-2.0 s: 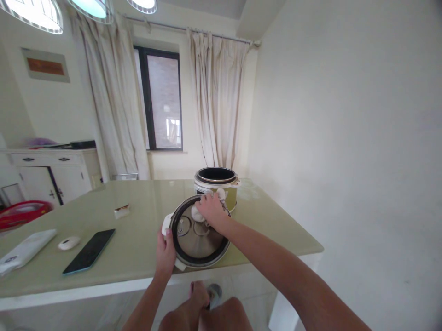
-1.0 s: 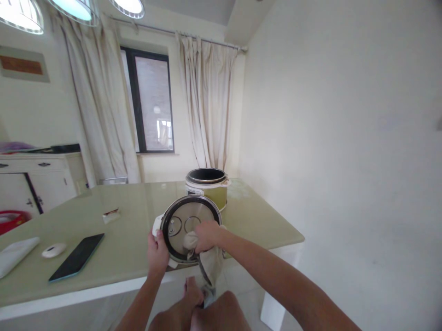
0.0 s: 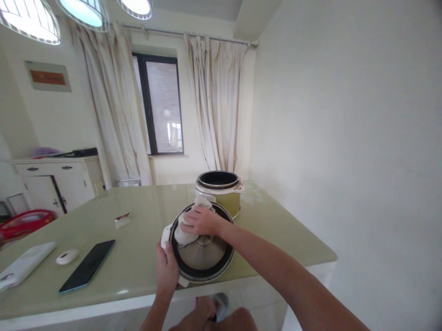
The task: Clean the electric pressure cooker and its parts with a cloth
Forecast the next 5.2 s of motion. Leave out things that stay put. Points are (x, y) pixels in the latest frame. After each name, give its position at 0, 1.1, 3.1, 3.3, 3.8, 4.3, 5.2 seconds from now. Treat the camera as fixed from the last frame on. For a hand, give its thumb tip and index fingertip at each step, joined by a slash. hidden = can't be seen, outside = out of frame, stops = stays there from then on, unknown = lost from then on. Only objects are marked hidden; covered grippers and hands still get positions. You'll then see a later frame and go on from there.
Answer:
beige patterned cloth: (191, 222) (218, 256) hidden (196, 203) (198, 239) (193, 224) (203, 245)
right hand: (188, 227)/(184, 230) (210, 258)/(210, 237) (237, 235)/(226, 238) (237, 234)/(226, 238) (236, 234)/(226, 236) (235, 235)/(228, 235) (233, 234)/(227, 240)

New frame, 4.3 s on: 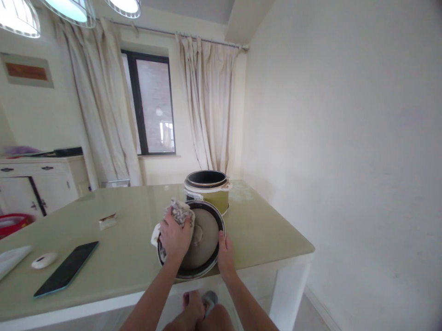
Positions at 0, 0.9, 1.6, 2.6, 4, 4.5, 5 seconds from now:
beige patterned cloth: (180, 222) (190, 243) (194, 232) (178, 228) (186, 237) (188, 220) (197, 237)
left hand: (188, 217)/(172, 212) (193, 258)/(207, 235) (208, 229)/(209, 216) (173, 237)/(187, 220) (187, 253)/(200, 234) (202, 219)/(200, 206) (205, 250)/(214, 242)
right hand: (221, 232)/(214, 233) (218, 231)/(213, 237) (218, 234)/(211, 239) (217, 234)/(212, 236) (212, 235)/(212, 226) (213, 236)/(216, 222) (222, 230)/(213, 227)

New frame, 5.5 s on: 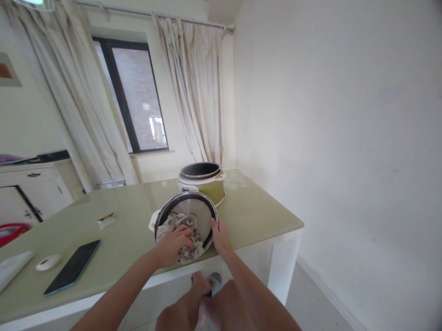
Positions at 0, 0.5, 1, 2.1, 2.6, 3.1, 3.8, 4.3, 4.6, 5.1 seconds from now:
beige patterned cloth: (181, 235) (178, 216) (185, 203) (181, 227) (196, 204) (198, 213) (201, 227) (179, 223) (185, 216) (187, 226)
left hand: (179, 254)/(192, 254) (168, 224)/(184, 215) (192, 205)/(189, 199) (178, 233)/(190, 227) (200, 206)/(199, 197) unknown

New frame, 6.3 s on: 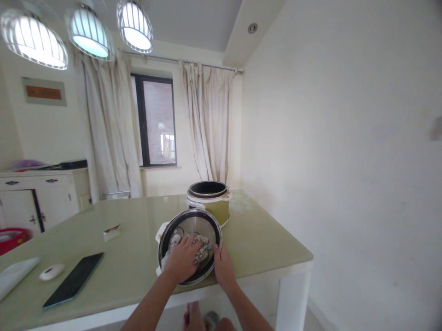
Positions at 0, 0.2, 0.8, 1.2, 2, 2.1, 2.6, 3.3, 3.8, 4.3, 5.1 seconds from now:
beige patterned cloth: (192, 247) (194, 246) (195, 250) (190, 226) (182, 255) (186, 263) (194, 232) (195, 239) (195, 257) (182, 240) (202, 246)
left hand: (194, 261)/(201, 244) (195, 261)/(201, 245) (205, 250)/(209, 242) (196, 226)/(202, 219) (188, 260)/(188, 255) (190, 270)/(192, 261) (203, 235)/(211, 231) (202, 241)/(201, 233) (201, 266)/(207, 248) (183, 242)/(188, 226) (205, 248)/(204, 227)

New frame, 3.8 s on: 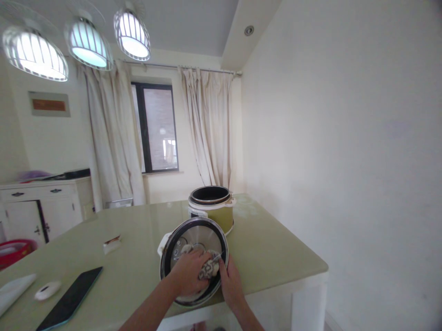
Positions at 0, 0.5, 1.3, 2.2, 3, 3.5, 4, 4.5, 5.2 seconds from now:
beige patterned cloth: (198, 271) (183, 252) (205, 259) (197, 261) (194, 273) (187, 264) (185, 249) (188, 241) (213, 243)
left hand: (205, 282)/(211, 260) (184, 255)/(190, 236) (209, 261)/(207, 237) (164, 256)/(167, 253) (162, 258)/(166, 256) (160, 258)/(165, 255) unknown
right hand: (220, 257)/(216, 254) (220, 259)/(218, 252) (219, 261)/(218, 253) (193, 295)/(183, 266) (191, 292)/(184, 266) (174, 285)/(176, 260) (172, 253)/(179, 239) (181, 242)/(186, 227) (205, 251)/(203, 246)

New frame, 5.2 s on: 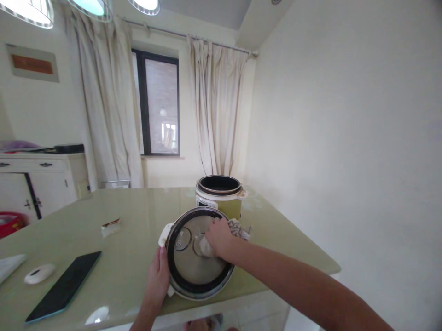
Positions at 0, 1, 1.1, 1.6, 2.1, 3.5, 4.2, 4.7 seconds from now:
round pressure cooker lid: (200, 253) (201, 255) (201, 254) (202, 254) (201, 254) (203, 254) (201, 253) (205, 262)
beige patterned cloth: (222, 236) (213, 252) (210, 240) (193, 265) (213, 250) (208, 263) (206, 235) (215, 287)
left hand: (165, 248)/(170, 245) (166, 249)/(171, 246) (165, 249)/(170, 246) (166, 249)/(172, 249) (166, 249)/(172, 248) (170, 249)/(174, 246) (178, 249)/(174, 246) (179, 257)/(175, 257)
right hand: (214, 244)/(211, 238) (207, 261)/(207, 243) (204, 247)/(205, 227) (184, 281)/(182, 259) (207, 260)/(206, 246) (203, 273)/(197, 259) (191, 245)/(190, 233) (207, 303)/(200, 278)

